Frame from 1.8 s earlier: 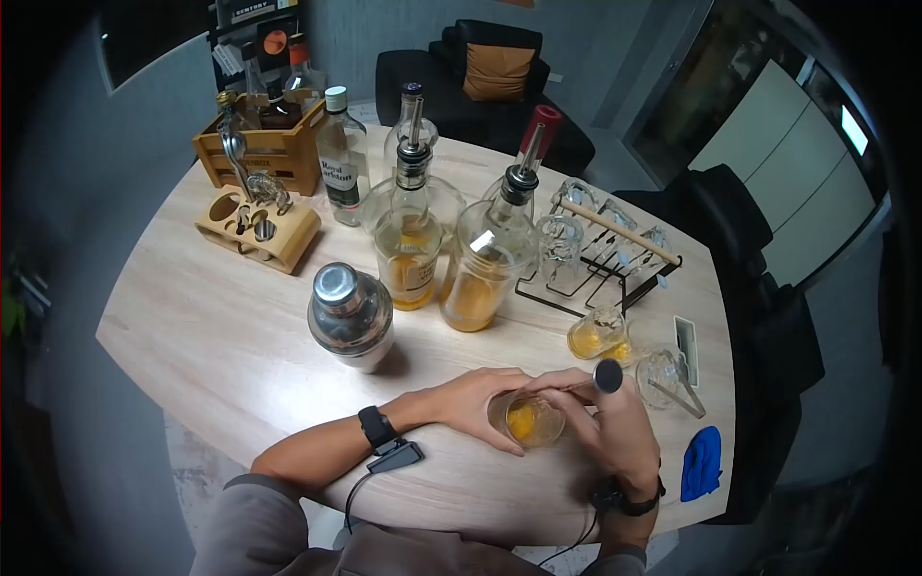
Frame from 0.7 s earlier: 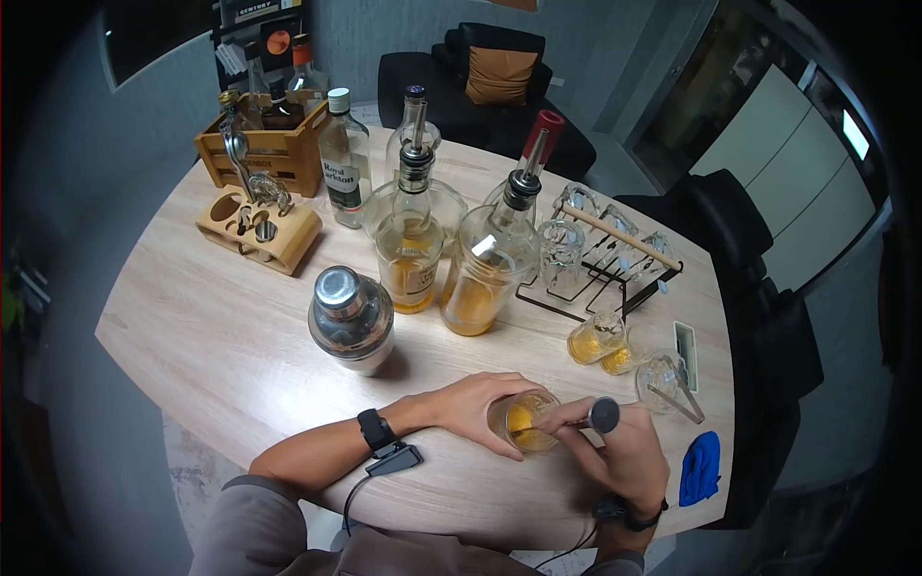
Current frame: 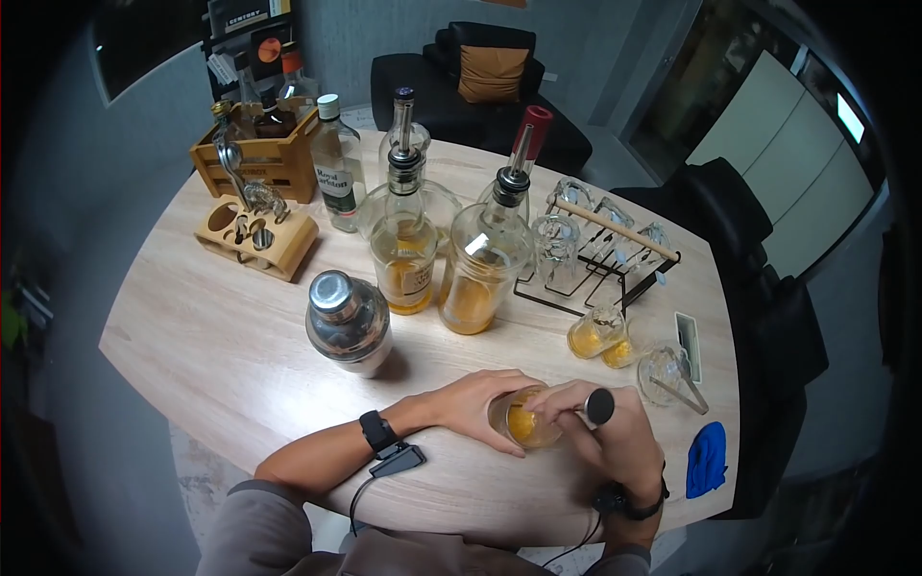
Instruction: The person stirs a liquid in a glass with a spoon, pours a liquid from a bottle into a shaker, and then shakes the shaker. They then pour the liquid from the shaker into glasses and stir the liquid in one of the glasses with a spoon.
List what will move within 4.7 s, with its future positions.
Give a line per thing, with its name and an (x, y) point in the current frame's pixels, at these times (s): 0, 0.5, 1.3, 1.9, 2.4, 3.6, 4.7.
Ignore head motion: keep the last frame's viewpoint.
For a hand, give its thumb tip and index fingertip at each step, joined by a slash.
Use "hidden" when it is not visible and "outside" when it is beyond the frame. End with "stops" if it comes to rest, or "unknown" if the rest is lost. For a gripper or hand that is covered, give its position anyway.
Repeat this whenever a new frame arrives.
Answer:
metal bar spoon with round disc end: (569, 408) (577, 405) (568, 415) (573, 403) (571, 409) (563, 407) (544, 430)
right hand: (557, 417)/(549, 416) (570, 415)/(562, 416) (561, 429)/(553, 429) (569, 417)/(561, 416) (567, 426)/(566, 419) (561, 423)/(560, 408) (548, 449)/(541, 437)

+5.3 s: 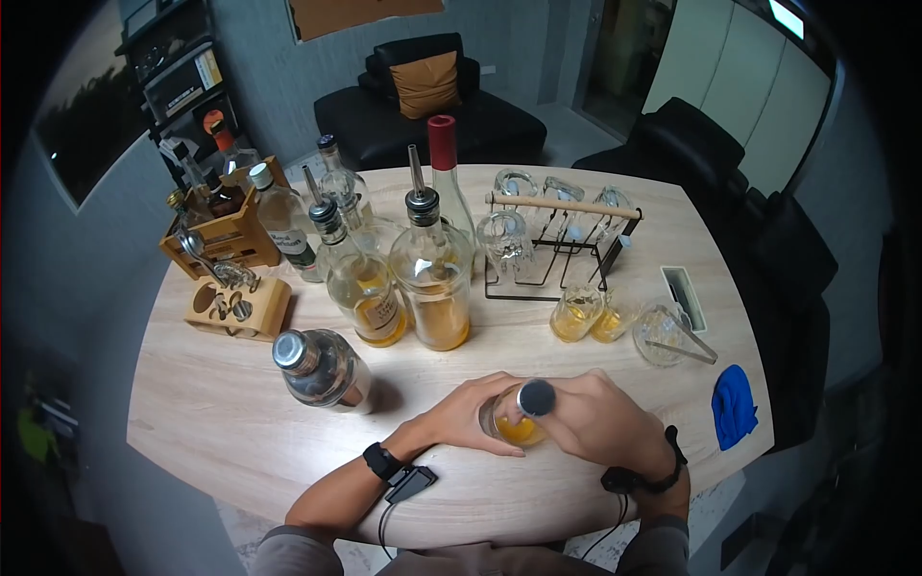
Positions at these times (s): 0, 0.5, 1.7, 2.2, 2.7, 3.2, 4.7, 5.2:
metal bar spoon with round disc end: (527, 408) (531, 404) (525, 407) (534, 398) (530, 410) (513, 422) (525, 398) (530, 397)
right hand: (528, 425)/(520, 399) (530, 429)/(528, 406) (525, 424)/(520, 407) (531, 421)/(532, 404) (536, 430)/(526, 416) (531, 439)/(518, 422) (522, 424)/(520, 405) (531, 417)/(530, 404)

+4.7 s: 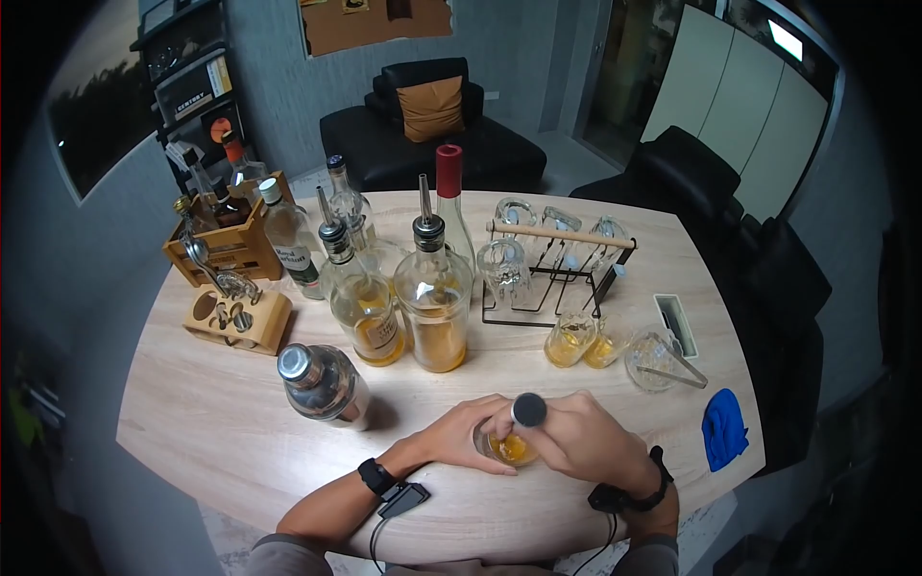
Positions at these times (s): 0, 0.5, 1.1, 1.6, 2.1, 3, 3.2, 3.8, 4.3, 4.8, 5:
metal bar spoon with round disc end: (520, 418) (525, 417) (514, 434) (512, 430) (511, 428) (520, 423) (527, 430) (510, 435) (517, 424) (523, 417) (511, 437)
right hand: (517, 442)/(515, 424) (526, 436)/(525, 423) (521, 454)/(517, 439) (514, 450)/(509, 437) (517, 449)/(508, 435) (517, 446)/(514, 429) (528, 451)/(528, 435) (517, 454)/(508, 440) (518, 443)/(510, 426) (522, 440)/(518, 428) (517, 457)/(511, 444)

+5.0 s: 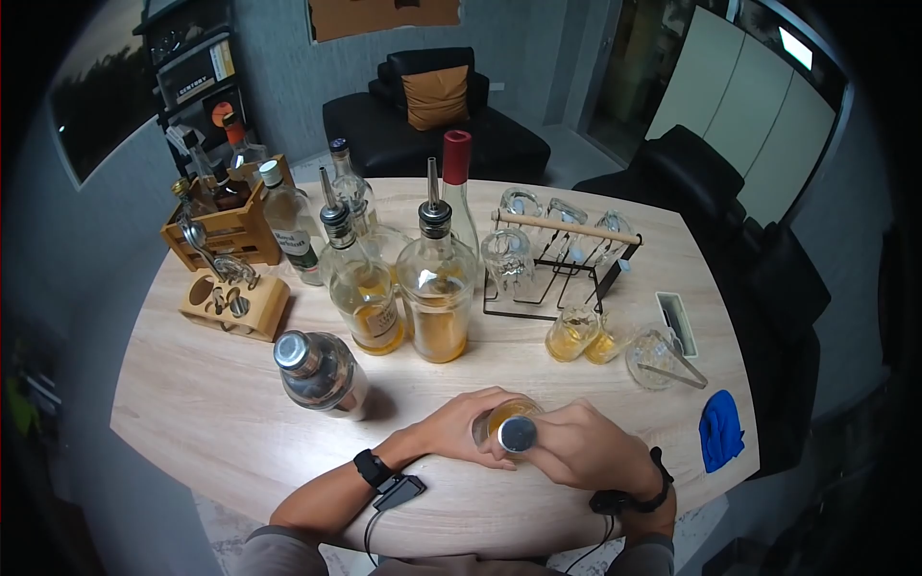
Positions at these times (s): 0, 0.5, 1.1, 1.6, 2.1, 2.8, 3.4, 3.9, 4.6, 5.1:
metal bar spoon with round disc end: (513, 432) (512, 428) (529, 413) (526, 423) (513, 432) (526, 418) (515, 426) (524, 411) (506, 433) (517, 421)
right hand: (518, 452)/(512, 439) (516, 451)/(506, 427) (531, 435)/(525, 417) (527, 444)/(522, 427) (523, 450)/(516, 437) (526, 435)/(525, 421) (515, 447)/(506, 431) (523, 434)/(516, 420) (510, 453)/(500, 427) (522, 441)/(511, 421)

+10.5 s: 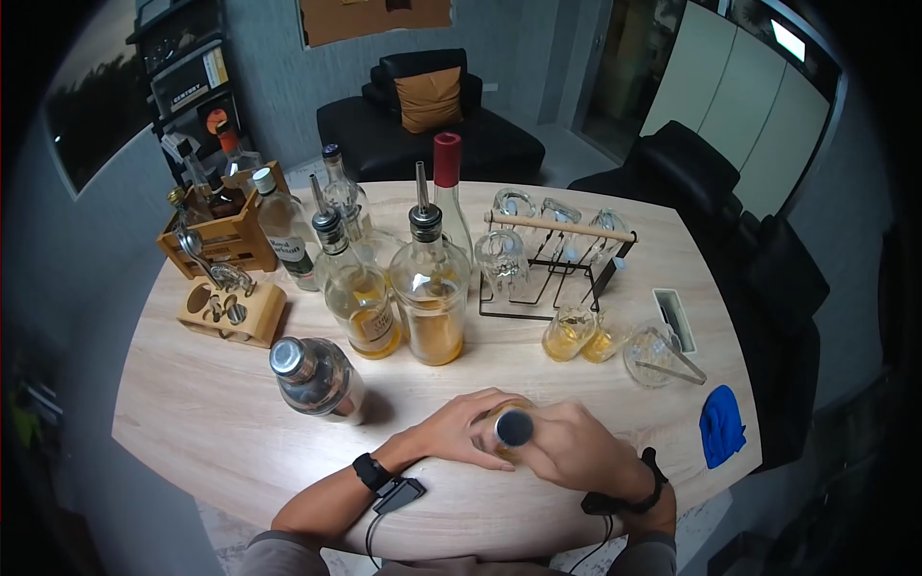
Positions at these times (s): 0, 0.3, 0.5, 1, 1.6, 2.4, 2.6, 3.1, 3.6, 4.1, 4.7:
metal bar spoon with round disc end: (509, 429) (506, 433) (511, 426) (519, 411) (515, 422) (518, 427) (511, 427) (518, 422) (524, 416) (518, 423) (499, 433)
right hand: (507, 447)/(501, 430) (515, 460)/(508, 439) (513, 446)/(508, 426) (517, 432)/(510, 418) (519, 443)/(516, 426) (525, 444)/(513, 421) (508, 443)/(501, 422) (517, 437)/(515, 420) (520, 434)/(519, 414) (525, 445)/(522, 427) (512, 451)/(501, 432)

